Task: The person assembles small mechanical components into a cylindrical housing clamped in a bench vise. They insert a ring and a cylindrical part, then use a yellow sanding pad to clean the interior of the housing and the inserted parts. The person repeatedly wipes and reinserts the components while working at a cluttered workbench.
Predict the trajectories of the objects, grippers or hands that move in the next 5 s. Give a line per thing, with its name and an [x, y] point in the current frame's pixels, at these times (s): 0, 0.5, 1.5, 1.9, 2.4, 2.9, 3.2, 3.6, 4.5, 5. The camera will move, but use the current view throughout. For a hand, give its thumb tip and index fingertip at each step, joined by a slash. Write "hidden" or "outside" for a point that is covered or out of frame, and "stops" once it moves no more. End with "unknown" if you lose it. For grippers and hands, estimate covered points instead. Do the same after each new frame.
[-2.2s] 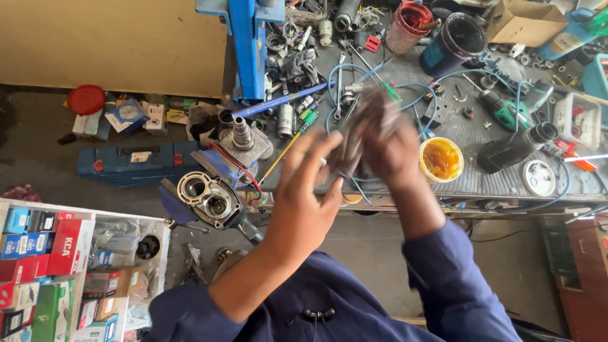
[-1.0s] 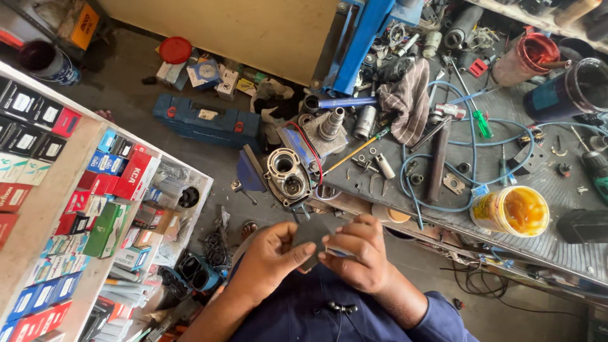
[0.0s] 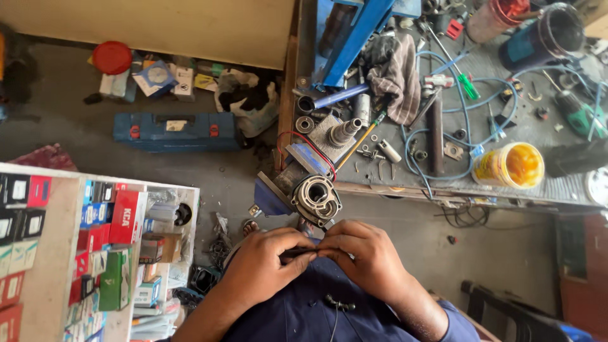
dark grey sandpaper sheet: [298, 253] [297, 256] [287, 174] [340, 153] [400, 129] stops
small yellow-backed sandpaper scrap: hidden hidden [383, 220] [361, 218] [351, 228] [333, 243] [311, 208] [309, 206] [309, 205] [318, 206]
left hand: [313, 259]/[311, 248] [308, 264]/[312, 262] [298, 179]/[301, 148] [416, 101]/[426, 100] [357, 261]/[357, 237] [327, 251]/[324, 240] [309, 219]/[310, 210] [303, 219]/[306, 205] [303, 220]/[308, 205] [317, 215]/[317, 211]
right hand: [324, 256]/[323, 247] [318, 260]/[321, 257] [385, 227]/[387, 220] [366, 225]/[367, 219] [356, 234]/[359, 227] [332, 245]/[329, 236] [332, 240]/[326, 226] [336, 238]/[330, 226] [335, 233]/[329, 224] [335, 231]/[330, 221]

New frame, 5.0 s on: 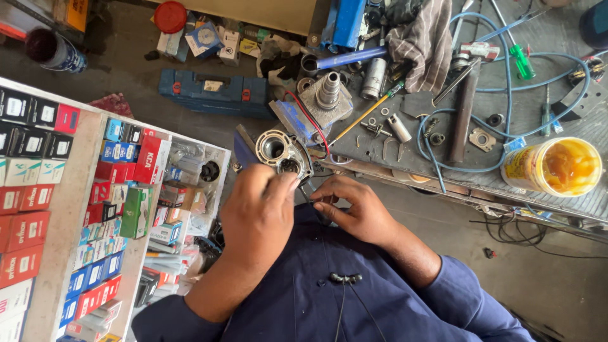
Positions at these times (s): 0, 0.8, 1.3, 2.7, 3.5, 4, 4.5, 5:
left hand: [291, 185]/[290, 179] [296, 178]/[289, 173] [292, 182]/[288, 176] [297, 177]/[288, 177] [300, 177]/[282, 181] [279, 179]/[286, 170] [280, 180]/[282, 168] [279, 188]/[281, 179]
right hand: [318, 209]/[314, 197] [321, 208]/[317, 197] [325, 206]/[320, 195] [336, 197]/[332, 183] [341, 205]/[334, 192] [311, 183]/[310, 165] [306, 185]/[305, 164] [295, 194]/[294, 171]

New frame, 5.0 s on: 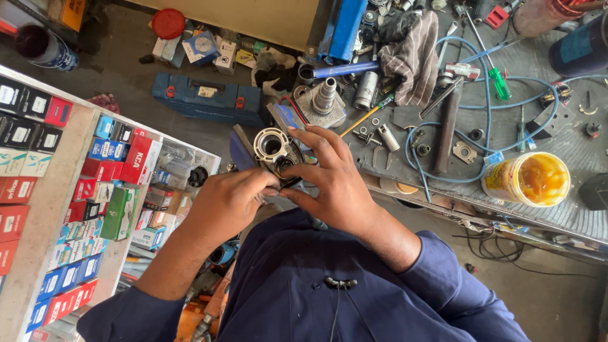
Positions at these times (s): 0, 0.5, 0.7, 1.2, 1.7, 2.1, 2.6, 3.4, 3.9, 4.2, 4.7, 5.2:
small yellow-backed sandpaper scrap: [278, 185] [278, 176] [280, 178] hidden hidden hidden hidden hidden hidden hidden [263, 183] [263, 195]
left hand: [269, 190]/[272, 181] [273, 187]/[274, 174] [271, 181]/[275, 173] [269, 182]/[275, 170] [261, 178]/[268, 165] [267, 183]/[271, 172] [271, 186]/[276, 172] [263, 183]/[271, 170] [263, 190]/[271, 175] [268, 188]/[276, 178] [252, 190]/[255, 185] [258, 198]/[257, 185]
right hand: [286, 195]/[286, 173] [286, 190]/[286, 174] [288, 193]/[286, 173] [282, 196]/[284, 176] [283, 202]/[277, 175] [293, 203]/[286, 174] [294, 204]/[286, 174] [296, 213]/[285, 179] [301, 214]/[285, 180] [302, 204]/[288, 178] [298, 193]/[295, 174] [280, 211]/[276, 176]

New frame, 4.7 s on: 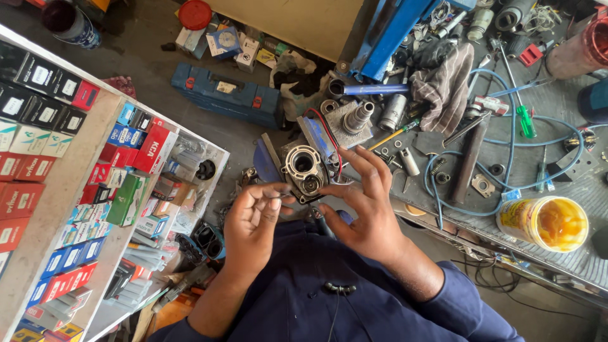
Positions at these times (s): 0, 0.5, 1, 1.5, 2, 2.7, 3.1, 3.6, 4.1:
small yellow-backed sandpaper scrap: [288, 193] [284, 203] [291, 200] [302, 190] [300, 192] [301, 188] [300, 187] [302, 192] hidden
left hand: [276, 199]/[279, 194] [279, 206]/[279, 193] [284, 203]/[289, 195] [293, 200]/[296, 191] [294, 203]/[295, 194] [283, 195]/[295, 183] [284, 198]/[297, 183] [290, 202]/[296, 190] [297, 208]/[300, 198]
right hand: [320, 208]/[321, 189] [302, 223]/[303, 189] [311, 216]/[321, 192] [314, 213]/[320, 193] [310, 208]/[311, 192] [305, 218]/[302, 190] [313, 221]/[307, 192] [317, 220]/[311, 192] [316, 221]/[314, 196]

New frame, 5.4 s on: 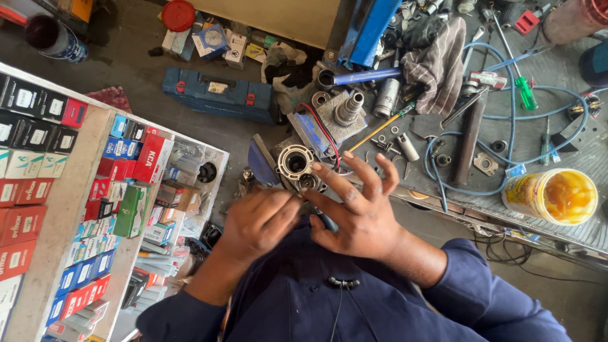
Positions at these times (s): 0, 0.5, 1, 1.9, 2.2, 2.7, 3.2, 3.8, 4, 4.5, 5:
small yellow-backed sandpaper scrap: hidden hidden [297, 215] [297, 220] [305, 184] [312, 191] [306, 186] [304, 183] [301, 182] [301, 185] [308, 186]
left hand: [297, 206]/[298, 197] [277, 192]/[279, 185] [288, 220]/[291, 216] [291, 223]/[288, 214] [289, 196]/[300, 181] [306, 197]/[309, 189] [287, 200]/[304, 185] [301, 198]/[303, 182] [281, 205]/[292, 184] [286, 202]/[296, 185] [308, 199]/[308, 191]
right hand: [315, 218]/[308, 193] [299, 213]/[297, 188] [317, 229]/[319, 207] [311, 226]/[307, 219] [303, 209]/[337, 170] [302, 204]/[326, 166] [295, 201]/[318, 161] [292, 197]/[307, 155] stops

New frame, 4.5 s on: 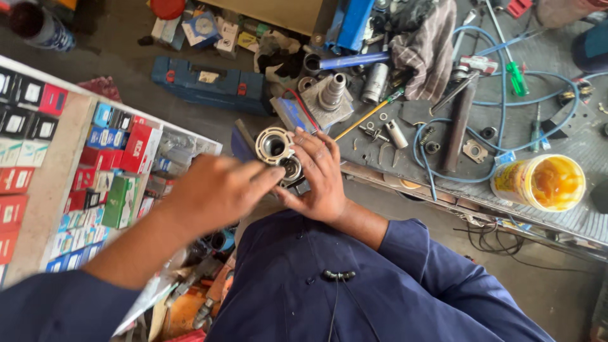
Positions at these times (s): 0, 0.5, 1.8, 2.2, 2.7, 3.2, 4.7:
small yellow-backed sandpaper scrap: [283, 170] [291, 172] [287, 177] [287, 176] [292, 178] stops
left hand: [269, 188]/[279, 170] [290, 184]/[290, 177] [280, 190]/[276, 187] [284, 188]/[279, 182] [290, 185]/[293, 184] [296, 185]/[297, 184] [294, 185]/[292, 180]

